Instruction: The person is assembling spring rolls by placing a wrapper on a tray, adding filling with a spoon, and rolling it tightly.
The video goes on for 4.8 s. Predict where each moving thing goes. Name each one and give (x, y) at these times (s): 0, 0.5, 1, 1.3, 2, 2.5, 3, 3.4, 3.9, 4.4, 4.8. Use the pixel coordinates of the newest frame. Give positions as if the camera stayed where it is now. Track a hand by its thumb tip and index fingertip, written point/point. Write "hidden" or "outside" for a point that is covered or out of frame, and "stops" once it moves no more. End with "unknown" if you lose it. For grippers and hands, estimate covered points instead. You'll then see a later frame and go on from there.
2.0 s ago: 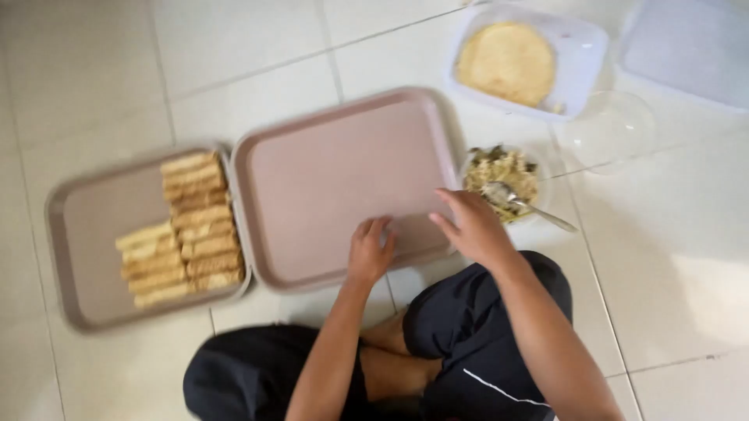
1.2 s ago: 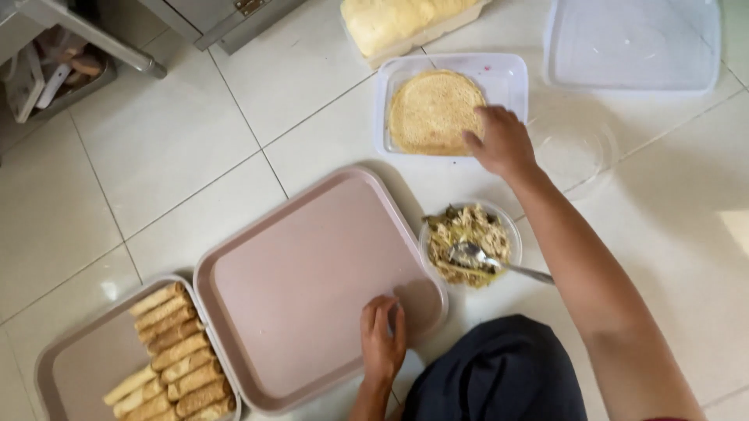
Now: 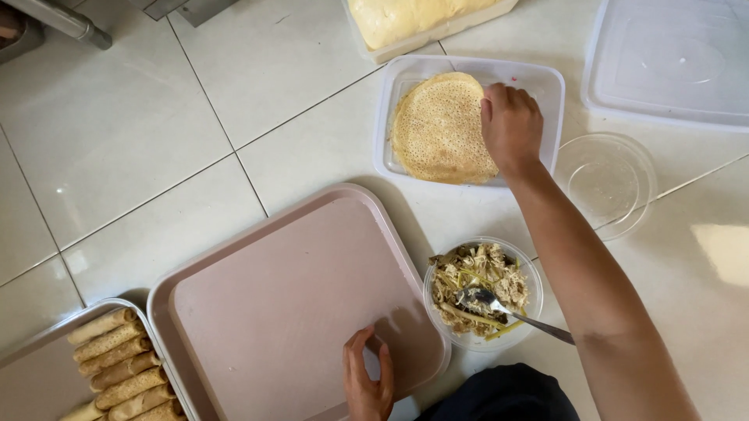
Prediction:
thin round spring roll wrapper: (444, 129) (443, 132) (459, 131) (457, 132) (444, 129) (449, 141) (449, 131) (452, 130) (443, 142) (436, 160) (303, 371)
left hand: (385, 352)/(371, 331) (368, 317)/(365, 303) (456, 113)/(457, 84) (470, 80)/(475, 72) (445, 77)/(442, 77) (457, 96)/(450, 106) (421, 100)/(429, 95) (431, 107)/(431, 101) (420, 120)/(426, 111) (396, 172)/(383, 167) (244, 395)/(257, 384)
right hand: (489, 101)/(492, 101) (483, 106)/(485, 109) (474, 107)/(481, 90) (483, 98)/(487, 97) (475, 109)/(490, 94) (469, 115)/(473, 95) (477, 100)/(473, 88) (482, 100)/(481, 93) (481, 114)/(471, 104) (470, 138)/(480, 124) (358, 342)/(337, 335)

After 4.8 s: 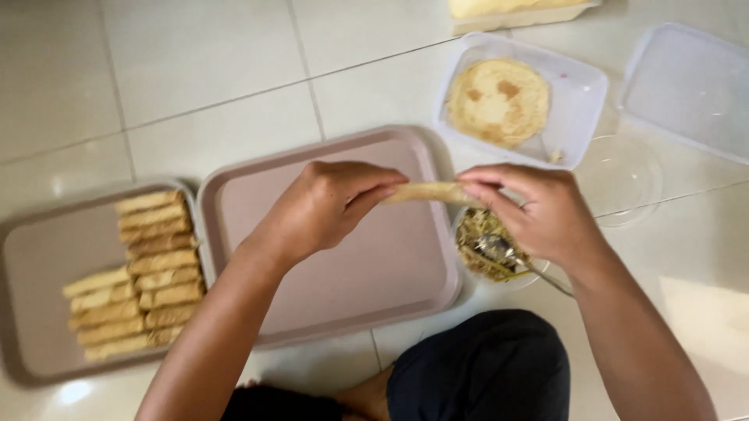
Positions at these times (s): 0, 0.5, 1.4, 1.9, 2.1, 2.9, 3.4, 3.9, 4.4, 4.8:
thin round spring roll wrapper: (431, 193) (320, 225) (338, 237) stops
metal spoon: (527, 265) (527, 265) (527, 265) (527, 265) (527, 265) (544, 238) (533, 235) (548, 266) (542, 273) (538, 268)
left hand: (389, 189)/(405, 182) (287, 230)/(301, 222) (350, 282)/(340, 247) (342, 276)/(330, 247) (376, 258)/(364, 228) (462, 247)/(453, 254) (459, 249)/(452, 254) stops
right hand: (475, 189)/(461, 177) (356, 218)/(346, 213) (348, 278)/(350, 254) (486, 221)/(495, 196) (542, 259)/(563, 249) (566, 244)/(566, 247) (551, 247)/(549, 250) (569, 273)/(569, 277) (558, 279)/(555, 274) (557, 278)/(554, 271)

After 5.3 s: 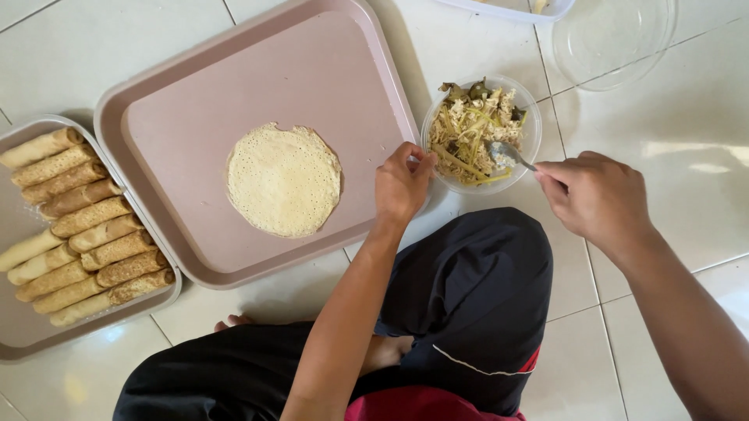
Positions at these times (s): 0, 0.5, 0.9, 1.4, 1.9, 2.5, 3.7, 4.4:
metal spoon: (528, 165) (517, 172) (520, 173) (545, 171) (526, 168) (555, 171) (286, 217) (302, 202)
left hand: (430, 159)/(427, 167) (432, 161)/(428, 169) (430, 160)/(427, 168) (431, 161)/(426, 169) (430, 159)/(427, 167) (431, 163)/(428, 170) (313, 295)/(304, 269) (309, 282)/(295, 261)
right hand: (550, 173)/(545, 168) (523, 181)/(520, 169) (536, 183)/(529, 170) (566, 180)/(559, 167) (537, 176)/(532, 165) (575, 180)/(568, 163) (316, 217)/(298, 216) (342, 207)/(328, 206)

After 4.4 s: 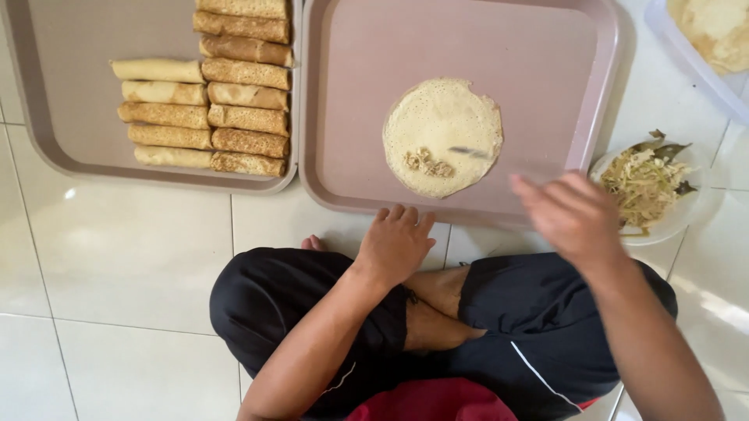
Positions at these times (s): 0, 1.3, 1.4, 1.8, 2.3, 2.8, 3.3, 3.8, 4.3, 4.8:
metal spoon: (491, 163) (666, 215) stops
spoonful of shredded chicken filling: (428, 164) (430, 162) (431, 164) (436, 163) (435, 162) (435, 162) (432, 162) (439, 166) stops
left hand: (429, 240)/(423, 214) (414, 172)/(414, 153) (418, 168)/(416, 161) (425, 164)/(421, 163) (425, 163)/(424, 162) (403, 167)/(407, 159) (417, 165)/(421, 161) (416, 164)/(414, 166) (420, 168)/(414, 172) (425, 172)/(424, 160)
right hand: (528, 185)/(516, 178) (436, 181)/(441, 158) (435, 175)/(440, 163) (437, 173)/(444, 169) (436, 173)/(440, 168) (457, 174)/(455, 167) (435, 175)/(438, 169) (451, 175)/(450, 168) (463, 178)/(463, 168) (450, 178)/(453, 165)

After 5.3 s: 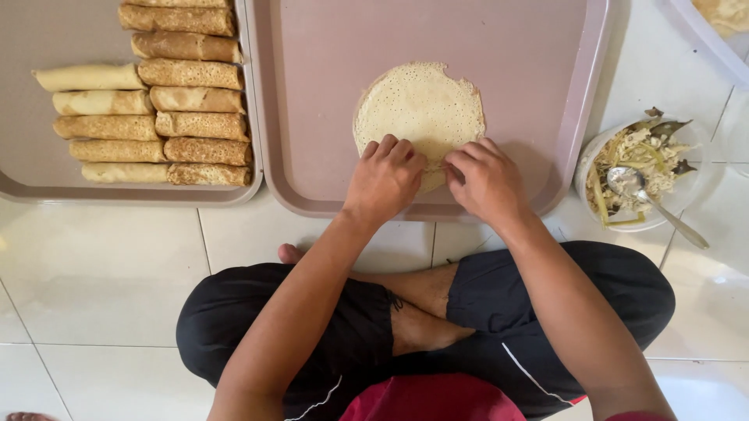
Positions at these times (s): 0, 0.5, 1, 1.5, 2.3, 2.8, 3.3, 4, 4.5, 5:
spoonful of shredded chicken filling: (433, 165) (437, 164) (421, 163) (403, 163) (391, 162) (390, 161) (426, 161) (423, 164) (429, 161) (438, 160)
left hand: (416, 164)/(413, 165) (422, 165)/(422, 159) (397, 165)/(406, 163) (372, 165)/(378, 163) (373, 161)/(373, 162) (376, 158)/(376, 160) (403, 165)/(402, 155) (387, 169)/(394, 155) (399, 158)/(397, 154) (406, 143)/(405, 122)
right hand: (449, 171)/(449, 162) (450, 172)/(451, 161) (442, 171)/(435, 165) (422, 172)/(416, 164) (392, 168)/(403, 164) (385, 167)/(392, 164) (441, 167)/(436, 151) (447, 165)/(444, 152) (513, 122)/(517, 104) (723, 217)/(743, 206)

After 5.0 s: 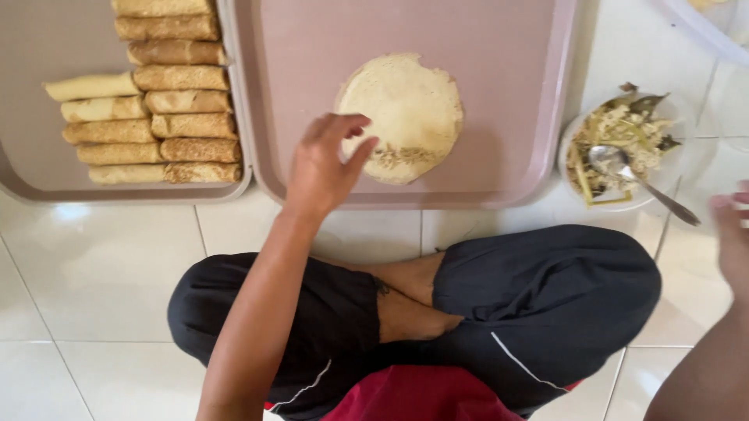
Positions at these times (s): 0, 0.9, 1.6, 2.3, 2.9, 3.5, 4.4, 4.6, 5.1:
metal spoon: (642, 184) (680, 191) (658, 196) (648, 196) (621, 200) (619, 203) (632, 204) (640, 201) (623, 208)
left hand: (370, 143)/(366, 123) (506, 175)/(510, 147) (532, 192)/(530, 185) (528, 192)/(528, 187) stops
right hand: (721, 201)/(741, 188) (722, 203)/(725, 206) (698, 199)/(695, 216) (688, 198)/(682, 208) (644, 200)/(640, 202) (635, 210)/(634, 202) (651, 215)/(645, 207) (666, 205)/(661, 203) (639, 217)/(636, 210)

